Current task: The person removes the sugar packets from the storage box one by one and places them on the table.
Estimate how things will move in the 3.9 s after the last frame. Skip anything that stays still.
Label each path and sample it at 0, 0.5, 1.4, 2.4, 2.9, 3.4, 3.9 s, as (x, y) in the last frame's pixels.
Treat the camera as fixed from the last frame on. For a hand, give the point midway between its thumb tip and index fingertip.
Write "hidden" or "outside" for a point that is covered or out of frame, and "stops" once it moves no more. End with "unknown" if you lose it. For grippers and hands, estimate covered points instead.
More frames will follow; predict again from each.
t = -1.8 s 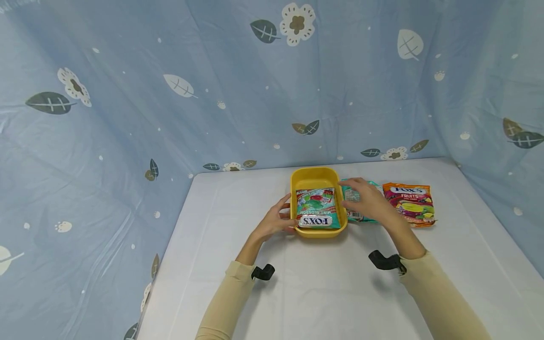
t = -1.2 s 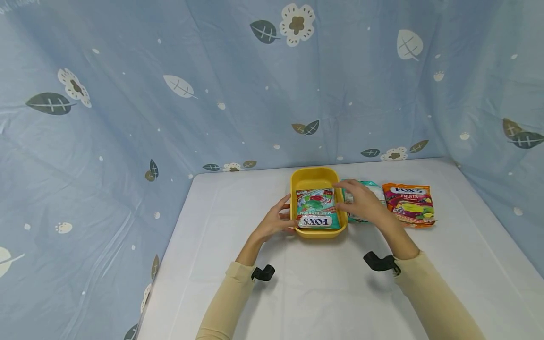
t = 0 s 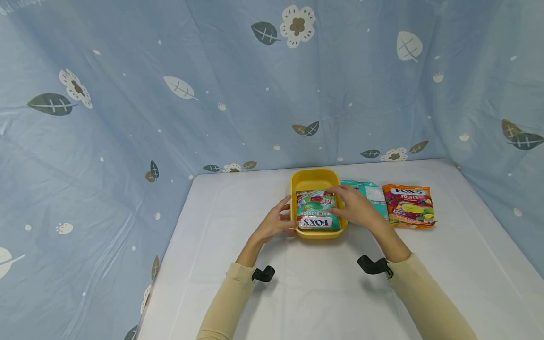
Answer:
right hand: (327, 201) (324, 203) (319, 206) (315, 209) stops

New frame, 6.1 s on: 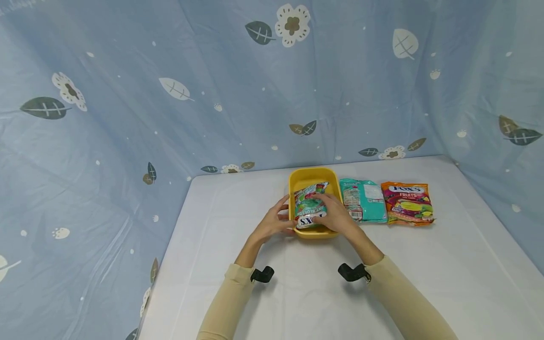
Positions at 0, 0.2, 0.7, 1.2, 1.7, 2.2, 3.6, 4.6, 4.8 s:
teal Fox's mint candy packet: (314, 205) (314, 205) (314, 206) (315, 205) (314, 205) (312, 204) (315, 198) (319, 193) (319, 193)
right hand: (312, 208) (312, 208) (312, 209) (312, 210) (313, 214) (313, 210) (317, 199) (322, 194) unknown

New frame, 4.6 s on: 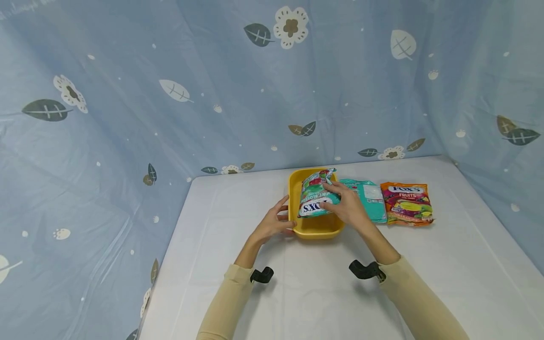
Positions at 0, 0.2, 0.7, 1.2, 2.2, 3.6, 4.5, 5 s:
teal Fox's mint candy packet: (318, 194) (319, 193) (321, 191) (324, 190) (331, 189) (348, 195) (359, 199) (364, 203)

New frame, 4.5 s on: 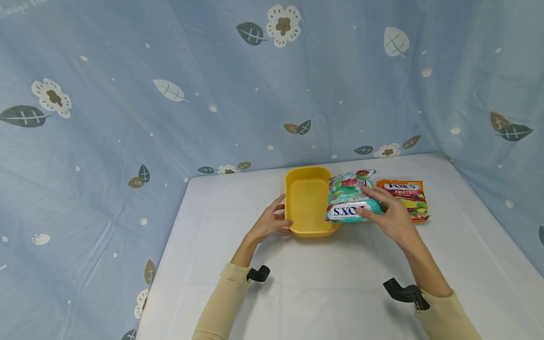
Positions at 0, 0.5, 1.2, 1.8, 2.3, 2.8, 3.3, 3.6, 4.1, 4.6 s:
teal Fox's mint candy packet: (353, 196) (358, 201) (363, 204) (368, 209) (371, 214) (370, 218) (372, 222) (370, 226) (368, 230) (367, 234)
right hand: (360, 198) (366, 202) (371, 205) (380, 212) (381, 217) (380, 219) (381, 224) (379, 227) (378, 232) (376, 236)

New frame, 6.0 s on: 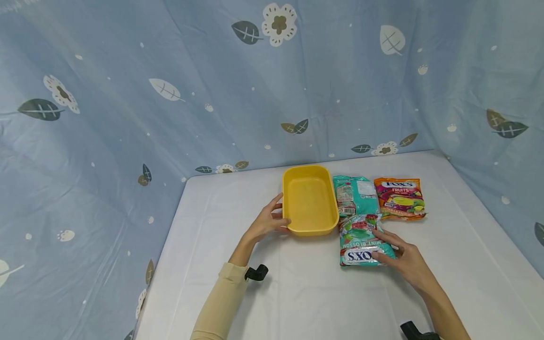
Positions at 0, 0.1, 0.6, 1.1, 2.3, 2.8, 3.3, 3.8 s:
right hand: (374, 242) (374, 243) (373, 245) (372, 246) (372, 248) (372, 248) (372, 249) (382, 233)

